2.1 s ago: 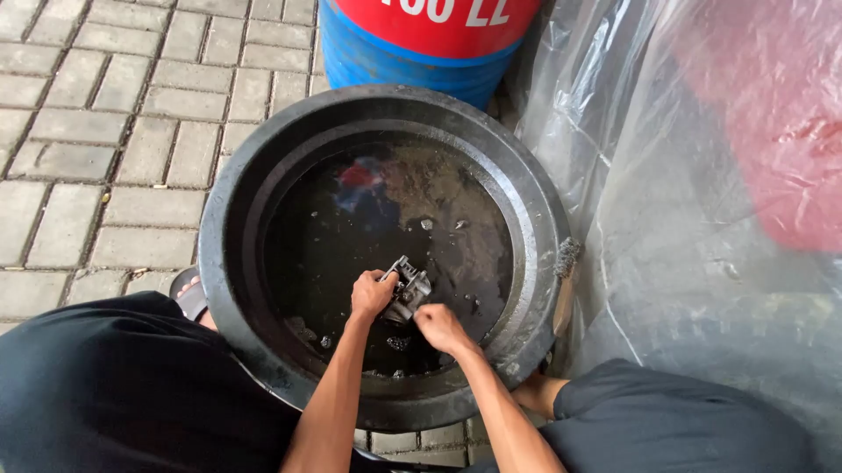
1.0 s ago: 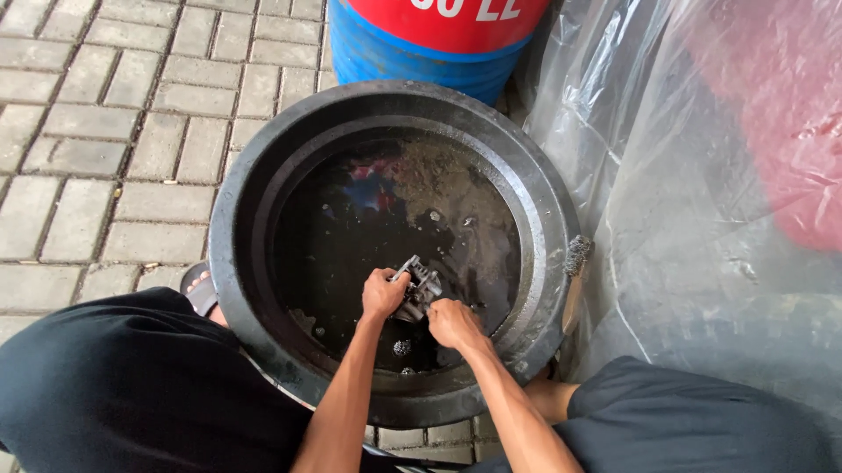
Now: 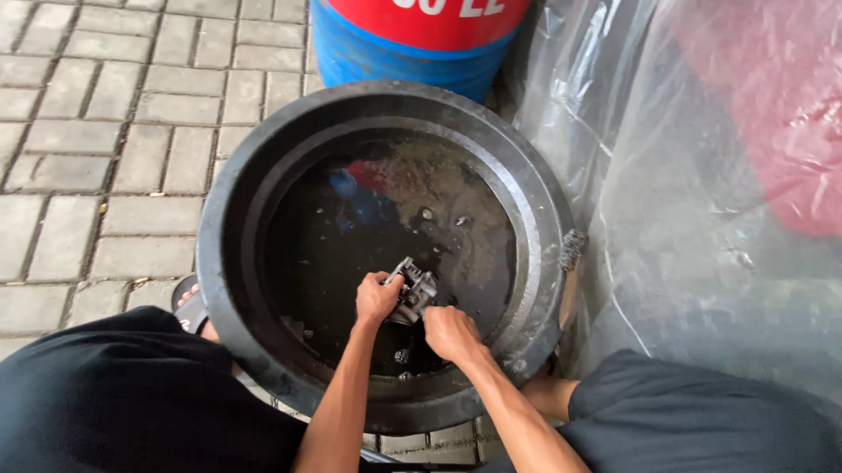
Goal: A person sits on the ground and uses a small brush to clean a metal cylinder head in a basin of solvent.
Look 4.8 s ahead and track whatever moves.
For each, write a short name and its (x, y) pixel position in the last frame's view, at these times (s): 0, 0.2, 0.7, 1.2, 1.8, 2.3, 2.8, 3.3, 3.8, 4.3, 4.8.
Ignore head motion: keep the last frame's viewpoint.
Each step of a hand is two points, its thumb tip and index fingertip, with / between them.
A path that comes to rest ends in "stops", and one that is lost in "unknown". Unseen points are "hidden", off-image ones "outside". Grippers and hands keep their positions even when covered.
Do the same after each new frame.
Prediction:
right hand: (430, 323)/(433, 333) (439, 304)/(441, 316) (425, 318)/(428, 329) (438, 311)/(440, 323) (442, 318)/(444, 328) (437, 321)/(438, 333) (434, 325)/(431, 332) (434, 319)/(436, 332) (442, 318)/(443, 328) (431, 324)/(431, 333) (444, 314)/(441, 322)

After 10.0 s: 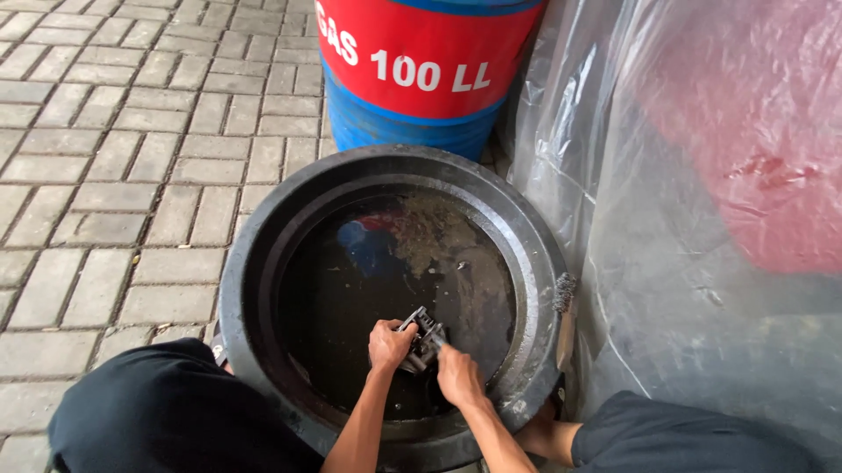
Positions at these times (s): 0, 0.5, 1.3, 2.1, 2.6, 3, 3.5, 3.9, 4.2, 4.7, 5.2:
small white brush: (435, 340) (434, 348) (425, 364) (438, 351) (435, 355) (435, 357) (440, 350) (432, 357) (426, 364) (448, 375) (478, 332)
right hand: (442, 353)/(441, 359) (436, 359)/(443, 371) (431, 365)/(433, 378) (438, 366)/(437, 369) (438, 371)/(434, 370) (438, 373)/(433, 374) (442, 367)/(439, 372) (438, 361)/(436, 373) (434, 369)/(433, 382) (440, 384)/(431, 395) (477, 339)/(464, 343)

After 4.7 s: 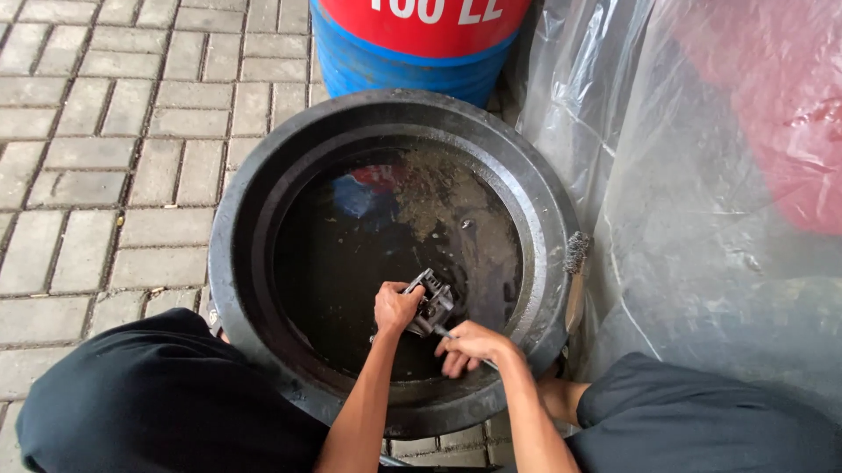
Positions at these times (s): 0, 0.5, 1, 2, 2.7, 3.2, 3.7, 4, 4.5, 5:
small white brush: (454, 338) (485, 293) (484, 303) (479, 311) (470, 294) (458, 299) (444, 304) (439, 299) (455, 289) (440, 305)
left hand: (421, 291)/(418, 290) (420, 292)/(419, 291) (422, 292)/(418, 290) (418, 294)/(416, 292) (419, 293)/(413, 288) (420, 288)/(411, 279) (446, 333)/(410, 285) (441, 329)/(410, 286) (437, 335)/(409, 290) (436, 334)/(409, 289)
right hand: (446, 347)/(437, 357) (483, 301)/(469, 304) (478, 320)/(477, 328) (478, 293)/(462, 306) (475, 307)/(469, 302) (464, 306)/(459, 304) (448, 310)/(446, 318) (443, 302)/(440, 314) (465, 294)/(462, 305) (446, 311)/(448, 325)

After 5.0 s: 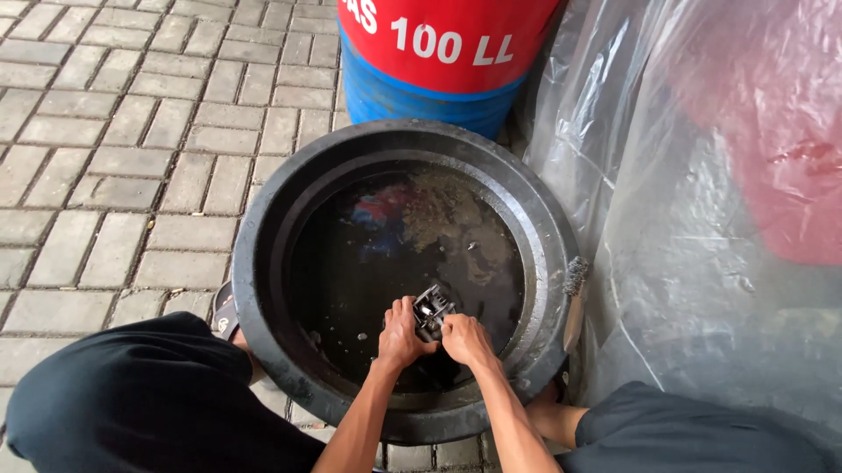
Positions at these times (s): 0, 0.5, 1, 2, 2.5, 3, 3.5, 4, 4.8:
right hand: (449, 326)/(450, 340) (453, 315)/(454, 328) (459, 316)/(458, 322) (455, 323)/(472, 335) (458, 328)/(451, 329) (451, 330)/(449, 333) (456, 327)/(453, 330) (465, 317)/(461, 321) (460, 325)/(454, 329)

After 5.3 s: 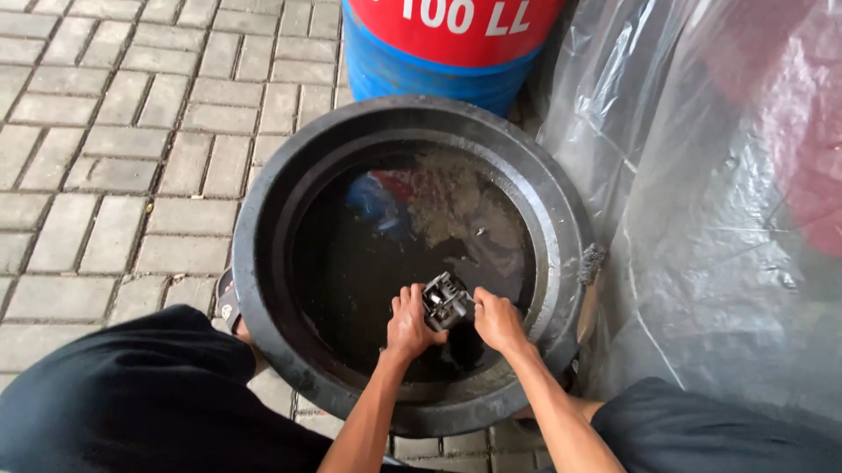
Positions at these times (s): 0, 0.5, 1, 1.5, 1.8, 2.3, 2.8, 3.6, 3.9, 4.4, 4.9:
small white brush: (468, 300) (470, 307) (463, 317) (462, 311) (456, 316) (457, 310) stops
right hand: (479, 305)/(478, 309) (486, 311)/(483, 316) (478, 319)/(475, 330) (470, 315)/(461, 319) (464, 322)/(457, 329) (468, 320)/(464, 327) (471, 313)/(466, 321) (480, 318)/(474, 314) (475, 322)/(471, 325) (481, 316)/(477, 319) (479, 316)/(470, 316)

